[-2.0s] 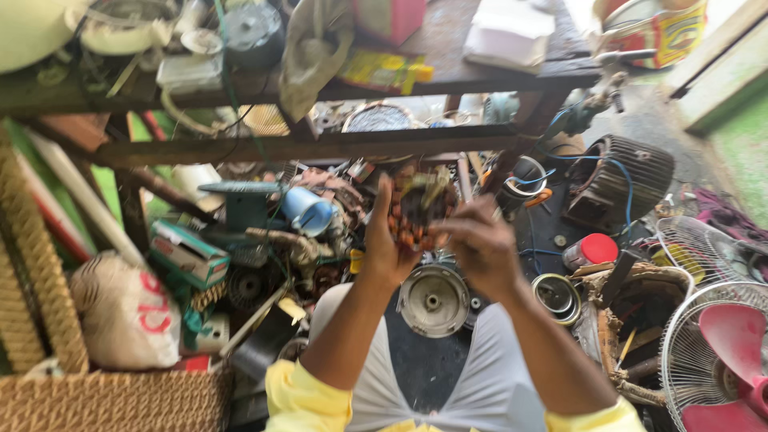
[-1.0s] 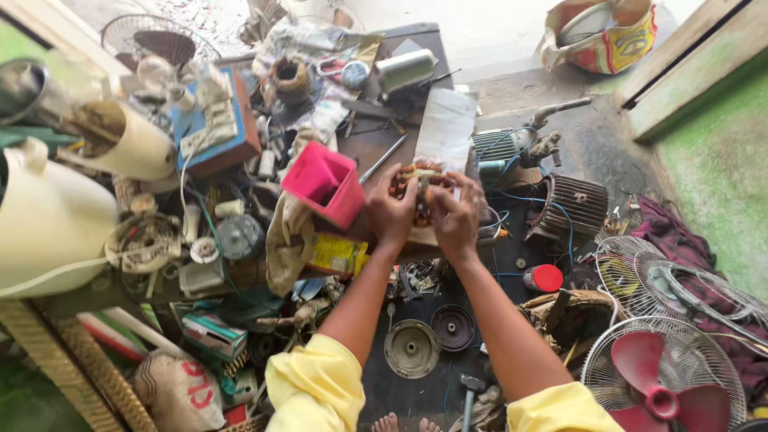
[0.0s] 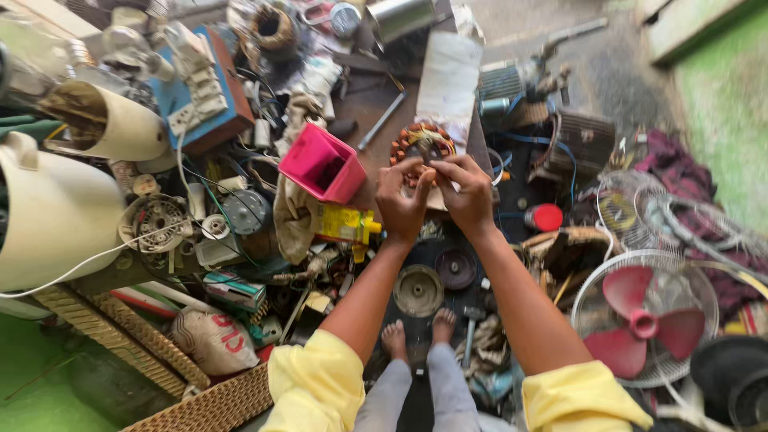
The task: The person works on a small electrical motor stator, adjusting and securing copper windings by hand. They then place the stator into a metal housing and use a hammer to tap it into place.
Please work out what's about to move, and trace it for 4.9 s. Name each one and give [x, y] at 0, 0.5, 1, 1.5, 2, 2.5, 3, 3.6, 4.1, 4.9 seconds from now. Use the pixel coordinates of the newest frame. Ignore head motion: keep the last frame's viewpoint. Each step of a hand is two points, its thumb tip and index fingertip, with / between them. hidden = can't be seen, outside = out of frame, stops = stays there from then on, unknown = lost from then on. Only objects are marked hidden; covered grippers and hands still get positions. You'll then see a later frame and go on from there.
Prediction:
short thin wire piece: hidden [429, 172] [432, 173] [428, 175] [430, 172] [431, 167] [425, 174] [430, 165] [434, 158] [432, 156]
left hand: [427, 170]/[418, 160] [429, 180]/[425, 167] [427, 177]/[423, 171] [417, 164]/[425, 187] [425, 169]/[422, 179] [430, 172]/[421, 164] [412, 171]/[413, 183] [432, 164]/[427, 162] [435, 134]/[428, 116] [429, 141]/[424, 127]

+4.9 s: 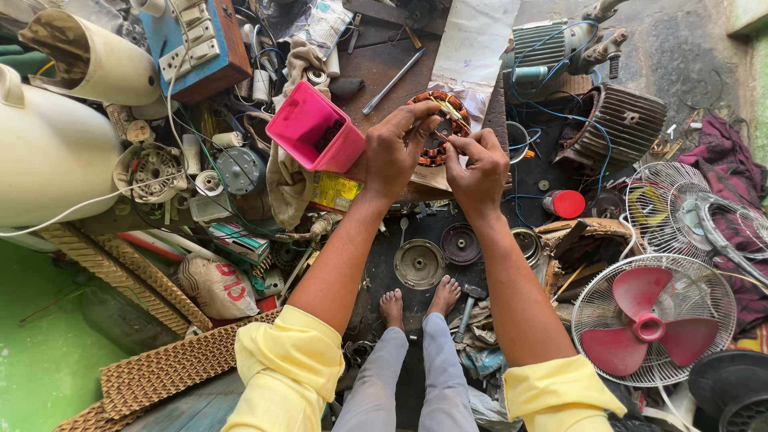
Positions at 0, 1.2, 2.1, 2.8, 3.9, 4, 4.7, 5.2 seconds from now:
right hand: [449, 145]/[450, 135] [438, 133]/[441, 138] stops

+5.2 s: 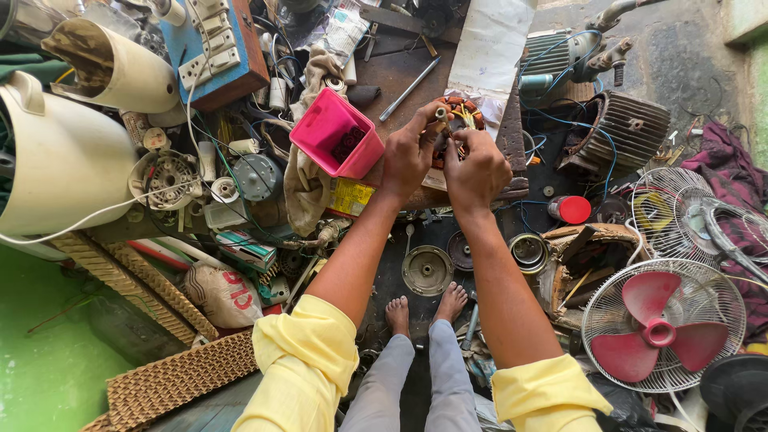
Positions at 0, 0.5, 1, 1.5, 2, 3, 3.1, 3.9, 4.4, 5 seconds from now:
left hand: [440, 123]/[441, 103] [440, 130]/[439, 111] [445, 137]/[444, 118] [446, 139]/[448, 122] [448, 146]/[451, 127] [443, 140]/[447, 120] [440, 131]/[440, 110] [454, 179]/[457, 167] [459, 188]/[463, 174] [461, 193]/[467, 174]
right hand: [450, 140]/[456, 138] [448, 142]/[456, 143] [452, 144]/[457, 144] [453, 144]/[456, 141] [456, 145]/[462, 144] [464, 182]/[465, 177] [467, 177]/[471, 172] [465, 180]/[457, 164] [482, 171]/[484, 197] [477, 182]/[475, 188]

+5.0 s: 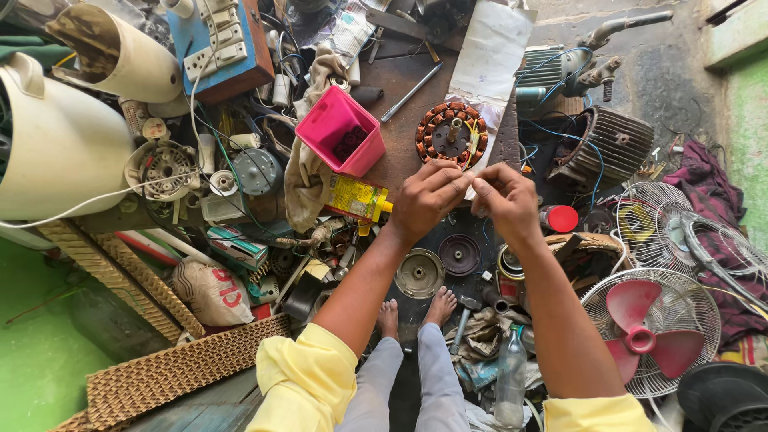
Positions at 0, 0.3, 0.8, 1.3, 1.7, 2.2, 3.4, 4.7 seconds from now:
short thin wire piece: [472, 175] [475, 176] [478, 176] [474, 177] [479, 178] [475, 177] [460, 156] hidden
left hand: [464, 191]/[471, 172] [462, 187]/[467, 171] [465, 192]/[476, 172] [460, 183]/[472, 167] [461, 182]/[471, 168] [460, 187]/[469, 169] [459, 140]/[468, 120] [440, 147]/[447, 129]
right hand: [478, 182]/[476, 187] [483, 183]/[486, 183] [488, 174]/[482, 196] [479, 180]/[478, 175] [481, 181]/[488, 192] [479, 183]/[480, 181] [461, 165]/[463, 157] [448, 158]/[456, 151]

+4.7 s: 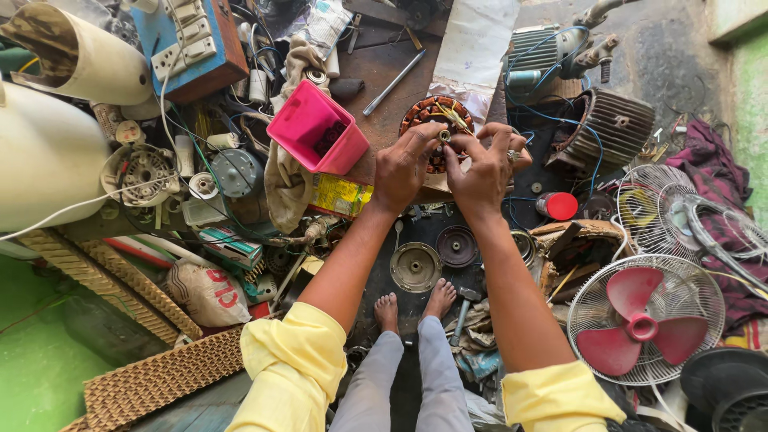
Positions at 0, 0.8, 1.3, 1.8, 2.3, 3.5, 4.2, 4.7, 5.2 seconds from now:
left hand: [434, 142]/[441, 122] [438, 144]/[441, 126] [437, 142]/[440, 125] [436, 143]/[439, 124] [434, 142]/[437, 124] [428, 126]/[427, 104] [428, 129]/[426, 106] [437, 133]/[433, 112] [432, 130]/[432, 121]
right hand: [444, 152]/[452, 144] [448, 150]/[454, 146] [452, 143]/[453, 143] [451, 145]/[449, 140] [445, 152]/[451, 145] [428, 151]/[439, 118] [439, 151]/[448, 132] [435, 142]/[446, 141] [433, 148]/[441, 147]

